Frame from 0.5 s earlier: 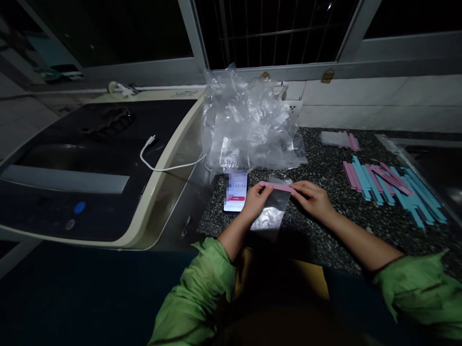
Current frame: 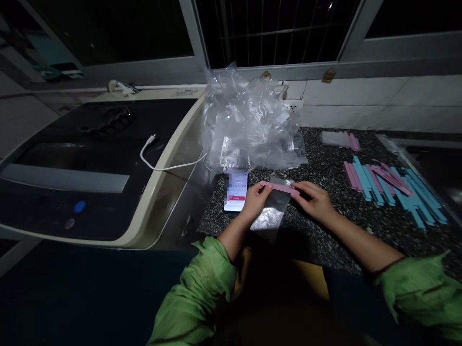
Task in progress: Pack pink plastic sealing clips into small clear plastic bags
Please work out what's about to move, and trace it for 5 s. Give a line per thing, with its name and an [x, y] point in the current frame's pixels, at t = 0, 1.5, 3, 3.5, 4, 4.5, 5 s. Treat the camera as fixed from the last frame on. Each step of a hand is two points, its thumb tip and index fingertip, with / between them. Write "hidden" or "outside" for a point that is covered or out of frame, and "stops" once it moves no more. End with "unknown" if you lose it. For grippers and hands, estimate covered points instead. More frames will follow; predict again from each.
pink sealing clip: [280, 187] [287, 193] [305, 173] [306, 173] [306, 173] [289, 193] [286, 184]
small folded clear plastic bag: [272, 210] [278, 212] [294, 195] [296, 195] [297, 195] [287, 216] [287, 211]
left hand: [275, 184]/[273, 189] [284, 189]/[277, 199] [289, 198]/[283, 209] [293, 202]/[286, 213] [295, 206]/[287, 213] [285, 193]/[281, 195] [279, 187]/[276, 188]
right hand: [292, 193]/[289, 183] [290, 195]/[288, 194] [309, 178]/[308, 177] [311, 176]/[310, 175] [311, 177]/[310, 175] [292, 194]/[292, 193] [292, 194]/[295, 197]

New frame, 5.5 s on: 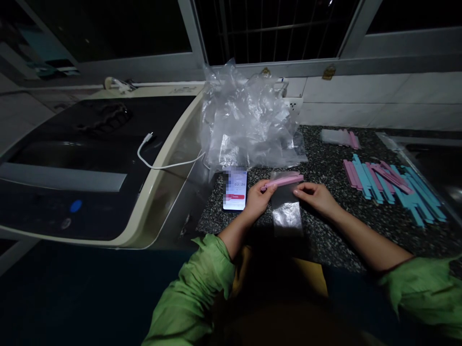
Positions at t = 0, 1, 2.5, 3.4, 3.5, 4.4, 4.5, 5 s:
pink sealing clip: [284, 181] [274, 174] [286, 183] [309, 171] [318, 163] [355, 137] [356, 135] [351, 136]
small folded clear plastic bag: [287, 206] [283, 196] [286, 205] [301, 195] [307, 191] [334, 143] [336, 139] [337, 138]
left hand: [278, 183]/[275, 185] [269, 177]/[267, 181] [281, 187]/[281, 186] [299, 198]/[296, 199] [304, 192]/[302, 193] [332, 150]/[311, 139] [335, 148]/[316, 135] [336, 144]/[328, 130]
right hand: [292, 192]/[294, 195] [289, 196]/[294, 201] [311, 187]/[311, 180] [325, 179]/[324, 177] [333, 173]/[334, 172] [357, 144]/[363, 146] [356, 141]/[362, 144] [352, 139]/[358, 142]

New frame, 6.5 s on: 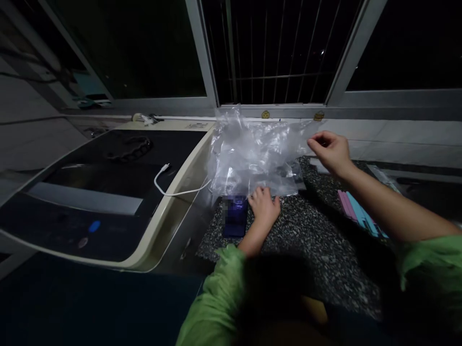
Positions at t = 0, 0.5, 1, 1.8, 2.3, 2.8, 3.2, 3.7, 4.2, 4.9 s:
crinkled clear plastic bag: [283, 144] [313, 184] [339, 240] [332, 262] [289, 260] [289, 257] [299, 200] [315, 224] [318, 240] [313, 246]
left hand: [277, 196]/[270, 189] [277, 206]/[271, 193] [289, 226]/[293, 222] [310, 245]/[304, 249] [273, 266]/[262, 261] [269, 261]/[260, 259] [270, 207]/[268, 208] [270, 209]/[274, 199] [289, 264]/[297, 262] [270, 273]/[280, 271]
right hand: [306, 141]/[307, 142] [355, 181]/[355, 184] [374, 270]/[370, 267] [374, 323]/[378, 337] [349, 278]/[349, 282] [287, 220]/[290, 220] [333, 166]/[336, 170] [340, 274]/[337, 276] [352, 280]/[344, 267] [374, 318]/[372, 319]

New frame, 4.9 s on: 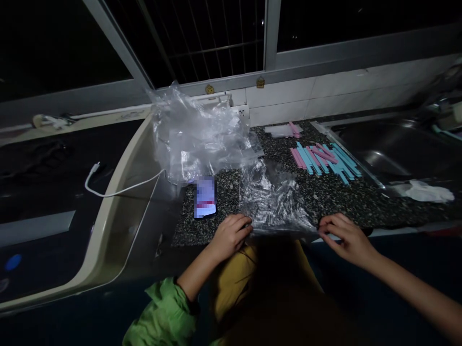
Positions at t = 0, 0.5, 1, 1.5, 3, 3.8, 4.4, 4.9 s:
crinkled clear plastic bag: [276, 200] [281, 204] [278, 201] [274, 201] [274, 202] [269, 209] [259, 189] [258, 189]
left hand: [245, 234]/[253, 230] [262, 198]/[261, 187] [258, 199]/[252, 186] [259, 194]/[255, 183] [261, 239]/[265, 230] [245, 234]/[252, 209] [247, 215]/[227, 192] [244, 214]/[229, 194]
right hand: [323, 233]/[322, 235] [279, 165]/[276, 162] [281, 158]/[279, 159] [310, 188]/[305, 187] [319, 232]/[313, 230] [306, 217]/[299, 218] [267, 166]/[268, 170] [260, 172]/[261, 171]

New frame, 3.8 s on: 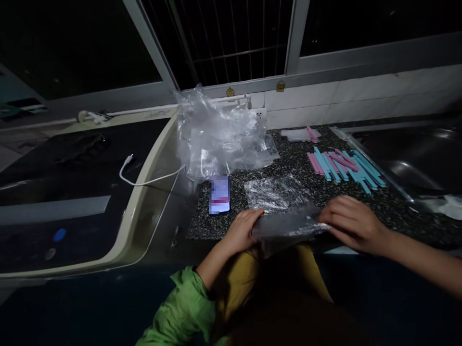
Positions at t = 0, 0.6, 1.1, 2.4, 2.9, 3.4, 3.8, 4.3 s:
crinkled clear plastic bag: [283, 211] [273, 190] [271, 191] [275, 200] [271, 211] [278, 212] [281, 219] [283, 225]
left hand: [256, 234]/[265, 209] [259, 215]/[241, 191] [257, 213]/[243, 193] [271, 239]/[266, 220] [259, 241]/[265, 235] [265, 241]/[268, 231] [285, 256]/[283, 255] [257, 238]/[266, 228]
right hand: [324, 222]/[316, 222] [283, 168]/[284, 172] [275, 174]/[275, 173] [296, 189]/[299, 190] [299, 219]/[300, 218] [286, 229]/[283, 230] [298, 238]/[291, 237] [308, 236]/[304, 238]

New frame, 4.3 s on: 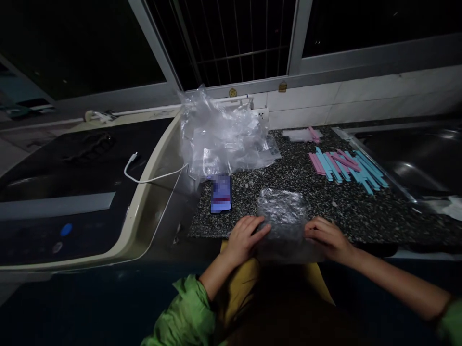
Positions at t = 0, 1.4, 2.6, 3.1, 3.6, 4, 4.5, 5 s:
crinkled clear plastic bag: [284, 225] [277, 214] [277, 199] [274, 201] [273, 201] [269, 206] [268, 214] [276, 222]
left hand: [258, 237]/[267, 227] [255, 223]/[260, 222] [270, 208]/[270, 202] [272, 212]/[271, 205] [273, 221]/[274, 210] [268, 233]/[268, 220] [264, 237]/[270, 229] [292, 250]/[295, 240]
right hand: [309, 235]/[305, 238] [301, 218]/[298, 221] [299, 200]/[300, 203] [289, 199]/[286, 195] [293, 208]/[288, 206] [297, 214]/[293, 212] [296, 220]/[294, 223] [286, 213]/[291, 219]

